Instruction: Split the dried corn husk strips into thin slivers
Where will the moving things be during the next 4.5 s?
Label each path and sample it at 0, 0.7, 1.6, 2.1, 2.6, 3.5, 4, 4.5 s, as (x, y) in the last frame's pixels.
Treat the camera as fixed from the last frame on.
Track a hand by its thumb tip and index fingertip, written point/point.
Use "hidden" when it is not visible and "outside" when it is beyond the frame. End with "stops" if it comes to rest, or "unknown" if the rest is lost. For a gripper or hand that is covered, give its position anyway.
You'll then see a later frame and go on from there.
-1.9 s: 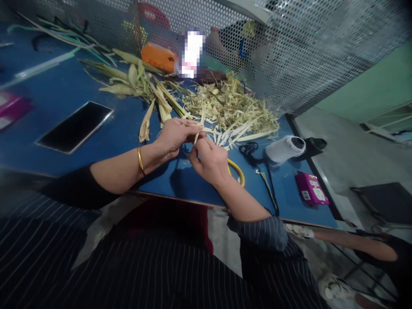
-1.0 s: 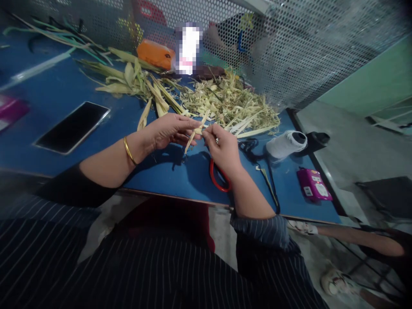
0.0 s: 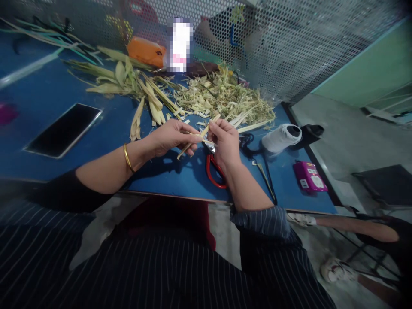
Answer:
cross-shaped corn husk figure: (202, 136) (202, 141) (195, 142) (199, 143) (191, 121) (191, 120) (191, 124) (189, 125)
left hand: (206, 140)/(203, 141) (204, 146)/(202, 148) (201, 144)/(193, 151) (203, 147)/(190, 154) (196, 117)/(196, 122) (195, 122)/(194, 114) (198, 128)/(194, 133) (196, 123)/(190, 129)
right hand: (209, 120)/(214, 133) (207, 123)/(208, 128) (196, 135)/(197, 138) (201, 127)/(206, 133) (215, 119)/(212, 132) (204, 124)/(207, 123) (194, 136)/(195, 144) (192, 137)/(194, 148)

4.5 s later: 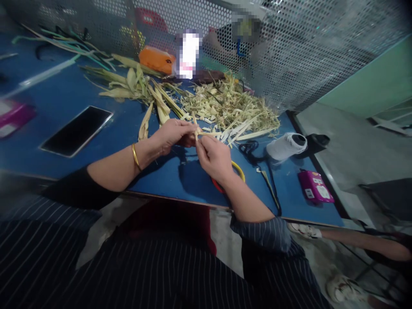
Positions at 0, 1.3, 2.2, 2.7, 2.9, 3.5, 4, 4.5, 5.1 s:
cross-shaped corn husk figure: (196, 130) (200, 130) (198, 131) (198, 130) (198, 131) (197, 131) (198, 126) (201, 131) (203, 137)
left hand: (203, 128)/(197, 134) (203, 123)/(199, 135) (204, 123)/(202, 138) (201, 129)/(202, 127) (201, 129)/(199, 131) (202, 131)/(202, 133) (204, 133)/(199, 127) (203, 136)/(205, 130) (207, 134)/(203, 140)
right hand: (198, 142)/(200, 153) (226, 117)/(218, 129) (217, 122)/(211, 136) (208, 130)/(204, 136) (199, 137)/(202, 145) (201, 140)/(202, 148) (196, 140)/(198, 152) (211, 126)/(212, 137) (214, 125)/(214, 133)

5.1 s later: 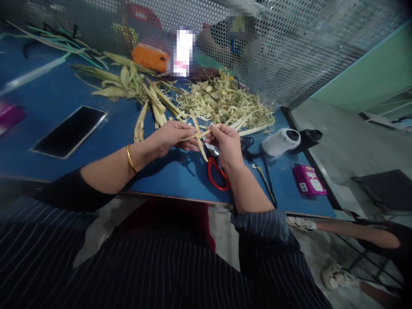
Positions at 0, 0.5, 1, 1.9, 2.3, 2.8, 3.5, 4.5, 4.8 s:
cross-shaped corn husk figure: (199, 135) (190, 126) (190, 125) (193, 137) (193, 142) (185, 140) stops
wide pale corn husk leaf: (254, 130) (254, 130) (254, 130) (249, 132) (277, 109) (216, 103) (194, 117) stops
left hand: (202, 131)/(199, 138) (195, 123)/(193, 127) (196, 127)/(194, 128) unknown
right hand: (210, 122)/(210, 131) (241, 108)/(229, 117) (191, 146)/(196, 155) (248, 129)/(244, 131) (272, 113)/(265, 113) (224, 110)/(222, 113) (201, 120)/(205, 126) (206, 121)/(208, 128) (206, 116)/(207, 126)

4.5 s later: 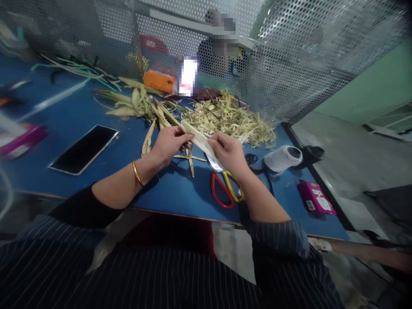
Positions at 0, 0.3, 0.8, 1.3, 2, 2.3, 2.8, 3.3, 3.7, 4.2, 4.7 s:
wide pale corn husk leaf: (200, 141) (202, 139) (203, 138) (197, 142) (200, 164) (198, 163) (195, 161) (196, 164) (206, 152) (271, 126) (247, 132)
thin corn husk sliver: hidden hidden hidden hidden hidden hidden hidden hidden (184, 137) (164, 92) hidden
left hand: (195, 136)/(193, 138) (194, 134)/(192, 135) (195, 130)/(191, 133) (199, 139)/(194, 134) (206, 147)/(201, 151) (206, 148)/(201, 147) (199, 141)/(199, 147) (202, 146)/(200, 153) (186, 127)/(189, 132) (163, 80)/(168, 84) (241, 138)/(235, 143)
right hand: (210, 141)/(212, 147) (210, 138)/(211, 146) (213, 136)/(217, 149) (207, 142)/(209, 151) (206, 141)/(212, 146) (209, 141)/(211, 147) (207, 141)/(209, 147) (204, 145)/(211, 152) (218, 140)/(223, 146) (296, 122)/(291, 127) (242, 132)/(244, 131)

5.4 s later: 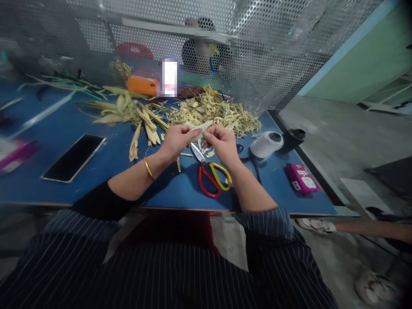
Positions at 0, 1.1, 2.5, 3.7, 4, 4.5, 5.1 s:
wide pale corn husk leaf: (201, 128) (180, 124) (188, 125) (186, 129) (183, 119) (180, 127) (169, 121)
scissors with red and yellow handles: (207, 167) (207, 167) (216, 158) (214, 151) (212, 157) (226, 162) (226, 162)
left hand: (203, 130)/(195, 141) (187, 117)/(191, 127) (191, 127)/(189, 131) (193, 127)/(192, 133) (189, 118)/(186, 126) (185, 115)/(179, 124) (176, 124)/(173, 129)
right hand: (203, 132)/(208, 138) (273, 115)/(265, 117) (208, 172)/(214, 154) (208, 158)/(215, 150) (201, 157)/(208, 152) (179, 140)/(185, 143) (176, 139)/(179, 143)

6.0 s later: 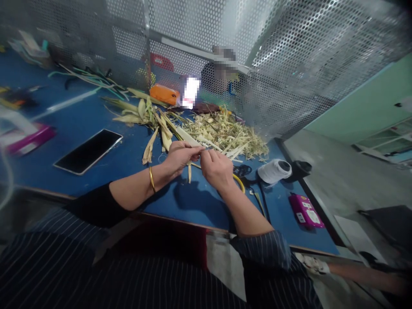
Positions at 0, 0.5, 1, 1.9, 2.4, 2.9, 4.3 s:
wide pale corn husk leaf: (189, 139) (183, 137) (175, 133) (190, 133) (187, 129) (187, 137) (197, 154)
scissors with red and yellow handles: (236, 181) (236, 181) (220, 173) (217, 161) (219, 167) (216, 185) (213, 192)
left hand: (207, 148)/(202, 151) (202, 142)/(199, 143) (193, 135)/(192, 137) (208, 131)/(206, 133) (206, 130)/(204, 133) (201, 152)/(196, 155) (198, 154)/(200, 150)
right hand: (203, 156)/(202, 161) (225, 152)/(225, 158) (228, 184)/(227, 169) (210, 162)/(211, 159) (213, 165)/(216, 163) (210, 176)/(218, 177) (199, 159)/(196, 158)

